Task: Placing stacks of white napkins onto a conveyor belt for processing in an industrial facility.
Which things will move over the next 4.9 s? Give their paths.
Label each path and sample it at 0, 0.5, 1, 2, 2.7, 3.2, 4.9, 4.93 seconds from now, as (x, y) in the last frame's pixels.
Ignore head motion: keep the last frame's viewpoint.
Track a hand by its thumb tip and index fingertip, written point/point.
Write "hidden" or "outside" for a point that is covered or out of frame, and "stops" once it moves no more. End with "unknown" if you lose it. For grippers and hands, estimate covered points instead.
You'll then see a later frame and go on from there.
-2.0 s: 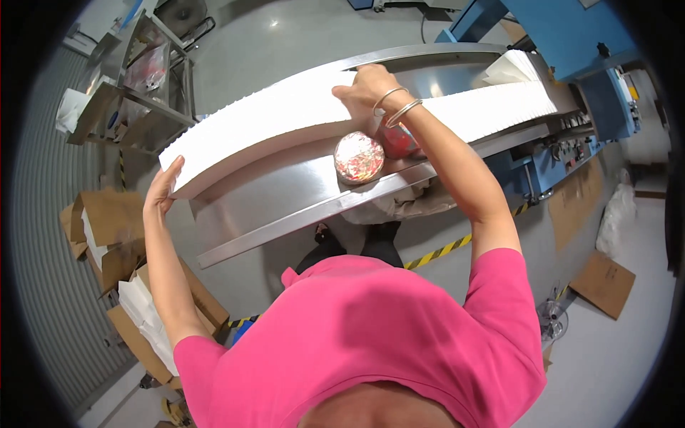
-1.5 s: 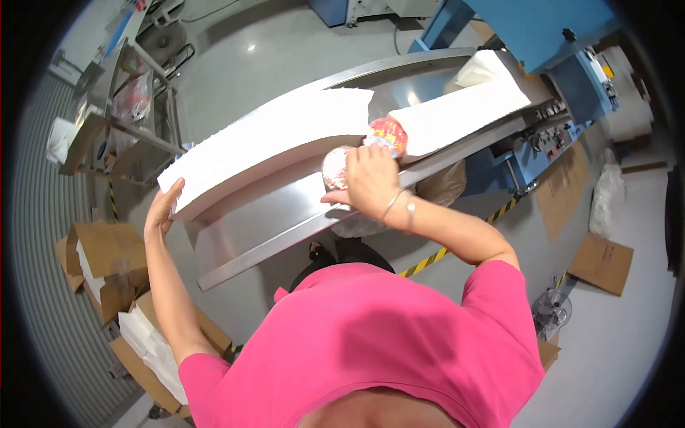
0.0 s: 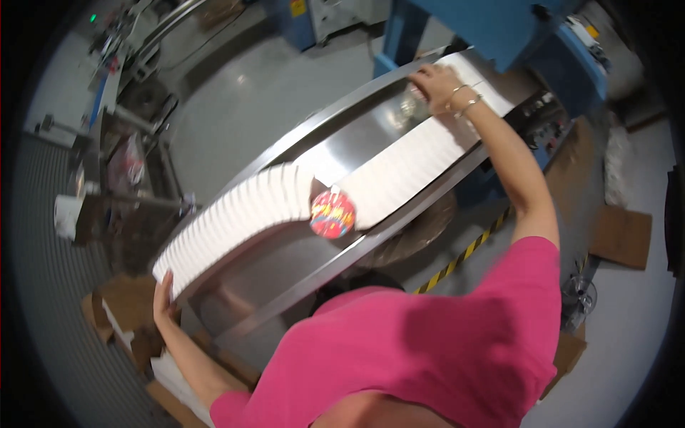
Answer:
long row of white napkins: (230, 219) (229, 224) (220, 231) (128, 267) (116, 129) (104, 113) (94, 148) (95, 148)
left hand: (168, 273)/(172, 270) (171, 265)/(175, 259) (184, 259)/(182, 248) (112, 291)/(109, 270) (96, 153)/(99, 141) (92, 141)/(90, 141) (89, 172)/(94, 187) (89, 172)/(94, 188)
right hand: (433, 105)/(414, 74) (282, 167)/(317, 175) (258, 184)/(280, 183) (154, 252)/(164, 229) (142, 104)/(156, 89) (121, 81)/(128, 75) (91, 129)/(95, 132) (91, 129)/(95, 132)

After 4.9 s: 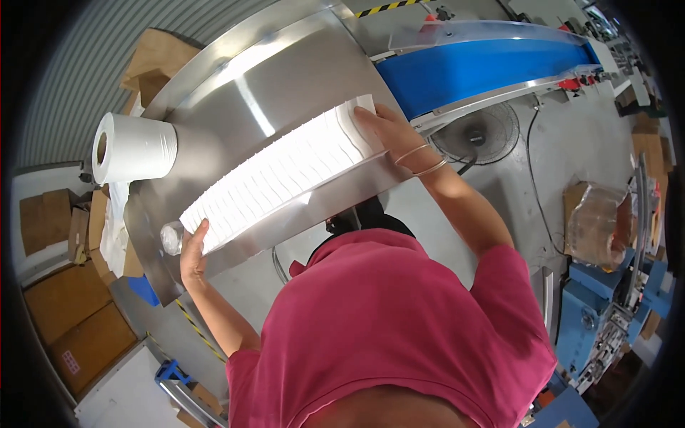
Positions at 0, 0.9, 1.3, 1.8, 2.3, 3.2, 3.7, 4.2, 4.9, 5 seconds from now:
long row of white napkins: (280, 173) (286, 165) (288, 166) (286, 166) (289, 162) (289, 161) (291, 159) (298, 157) (304, 150) (303, 150)
small stack of white napkins: hidden hidden hidden hidden hidden hidden hidden (398, 73) (499, 45) (499, 45)
left hand: (205, 222)/(199, 212) (202, 223)/(199, 215) (200, 225)/(198, 218) (202, 225)/(201, 215) (208, 222)/(204, 212) (213, 219)/(210, 211) (220, 215)/(214, 206) (227, 211)/(219, 202) (237, 202)/(228, 192) (241, 198)/(231, 188)
right hand: (359, 112)/(357, 113) (386, 97)/(373, 106) (382, 107)/(385, 111) (377, 105)/(369, 115) (384, 103)/(371, 109) (378, 110)/(370, 116) (371, 111)/(366, 110) (400, 92)/(386, 97) (398, 95)/(383, 103) (384, 103)/(374, 109)

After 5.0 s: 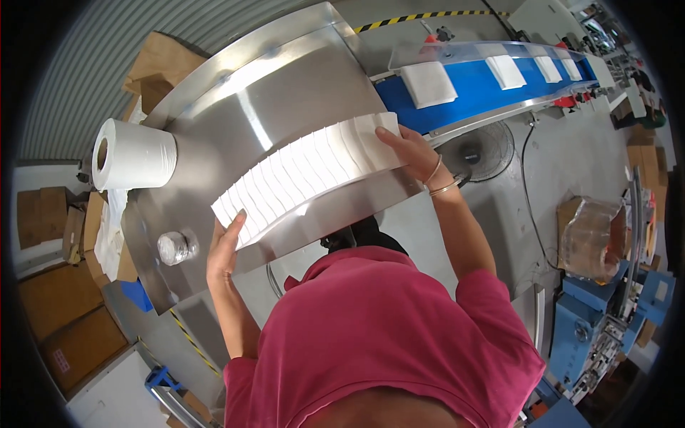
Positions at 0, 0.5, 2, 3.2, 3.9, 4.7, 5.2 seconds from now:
long row of white napkins: (304, 169) hidden (319, 161) (320, 160) (328, 158) (333, 158) (337, 156)
small stack of white napkins: hidden (407, 96) (558, 69) hidden hidden hidden hidden
right hand: (385, 125)/(374, 130) (400, 118)/(391, 121) (394, 120)/(382, 127) (380, 137)/(384, 134) (386, 119)/(379, 128) (385, 120)/(377, 128) (395, 117)/(381, 129)

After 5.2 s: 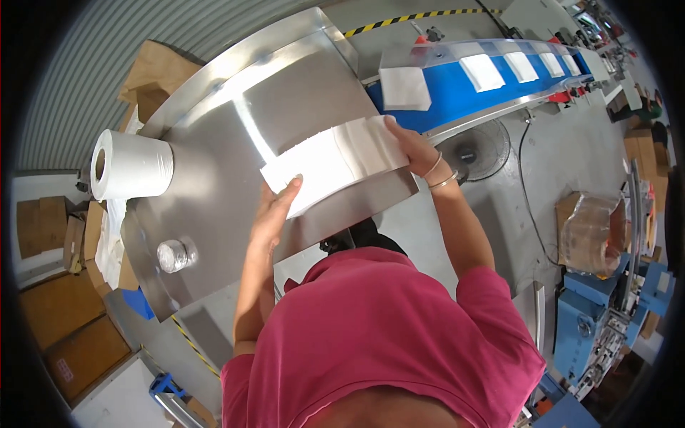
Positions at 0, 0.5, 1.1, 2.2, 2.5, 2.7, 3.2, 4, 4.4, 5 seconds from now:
long row of white napkins: (332, 160) (329, 162) (339, 155) (339, 155) (344, 150) (348, 149) (348, 149) (350, 146) (349, 149) (355, 144)
small stack of white napkins: hidden hidden hidden (391, 126) (423, 83) stops
small stack of white napkins: hidden hidden hidden hidden hidden hidden hidden hidden (389, 128) (567, 64)
left hand: (300, 179)/(270, 179) (303, 178)/(268, 184) (314, 170)/(278, 177) (326, 165)/(289, 169) (333, 160)/(299, 165) unknown
right hand: (389, 119)/(376, 132) (378, 150)/(379, 146) (380, 120)/(373, 127) (389, 128)/(385, 127) (376, 123)/(369, 125) (383, 118)/(372, 124) (380, 123)/(369, 128) (370, 125)/(362, 129) (388, 133)/(386, 126) (369, 128)/(369, 134)

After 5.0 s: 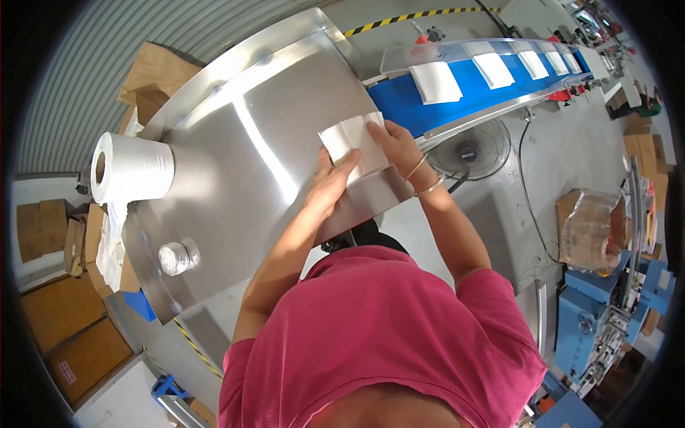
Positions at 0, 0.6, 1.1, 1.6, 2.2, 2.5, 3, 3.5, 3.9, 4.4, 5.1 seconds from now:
small stack of white napkins: hidden hidden hidden (436, 94) (543, 64) (543, 64) (543, 64) hidden hidden hidden hidden
small stack of white napkins: hidden hidden hidden (346, 167) (377, 119) (411, 104) (496, 76) hidden hidden hidden hidden
left hand: (356, 151)/(335, 143) (355, 151)/(332, 146) (349, 143)/(328, 145) (337, 169)/(336, 157) (379, 137)/(379, 113) (389, 129)/(394, 106) (337, 181)/(329, 158) (298, 218)/(281, 204) (286, 215)/(269, 202) (281, 214)/(260, 203) (280, 215)/(260, 207)
right hand: (369, 129)/(368, 135) (354, 129)/(352, 140) (349, 136)/(346, 136) (426, 97)/(424, 90) (421, 101)/(400, 123) (428, 95)/(424, 93) (503, 119)/(504, 118) (409, 249)/(409, 255) (440, 250)/(438, 253) (452, 245)/(449, 246) (454, 219)/(452, 219)

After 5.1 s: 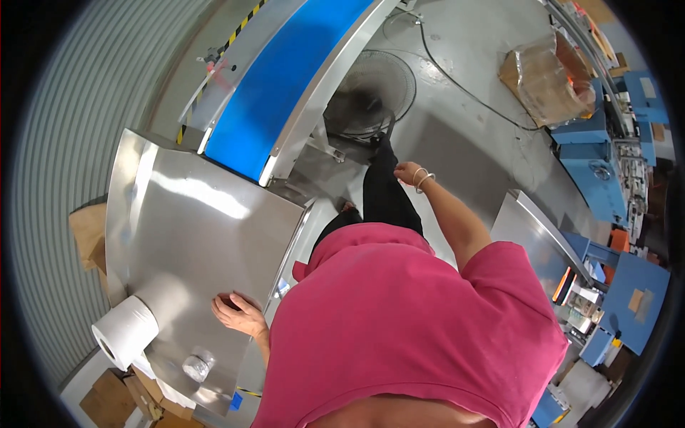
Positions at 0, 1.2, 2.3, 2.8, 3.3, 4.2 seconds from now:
left hand: (231, 295)/(216, 297) (233, 269)/(220, 276) outside outside outside outside
right hand: (395, 173)/(396, 173) (356, 170)/(352, 168) outside outside outside outside

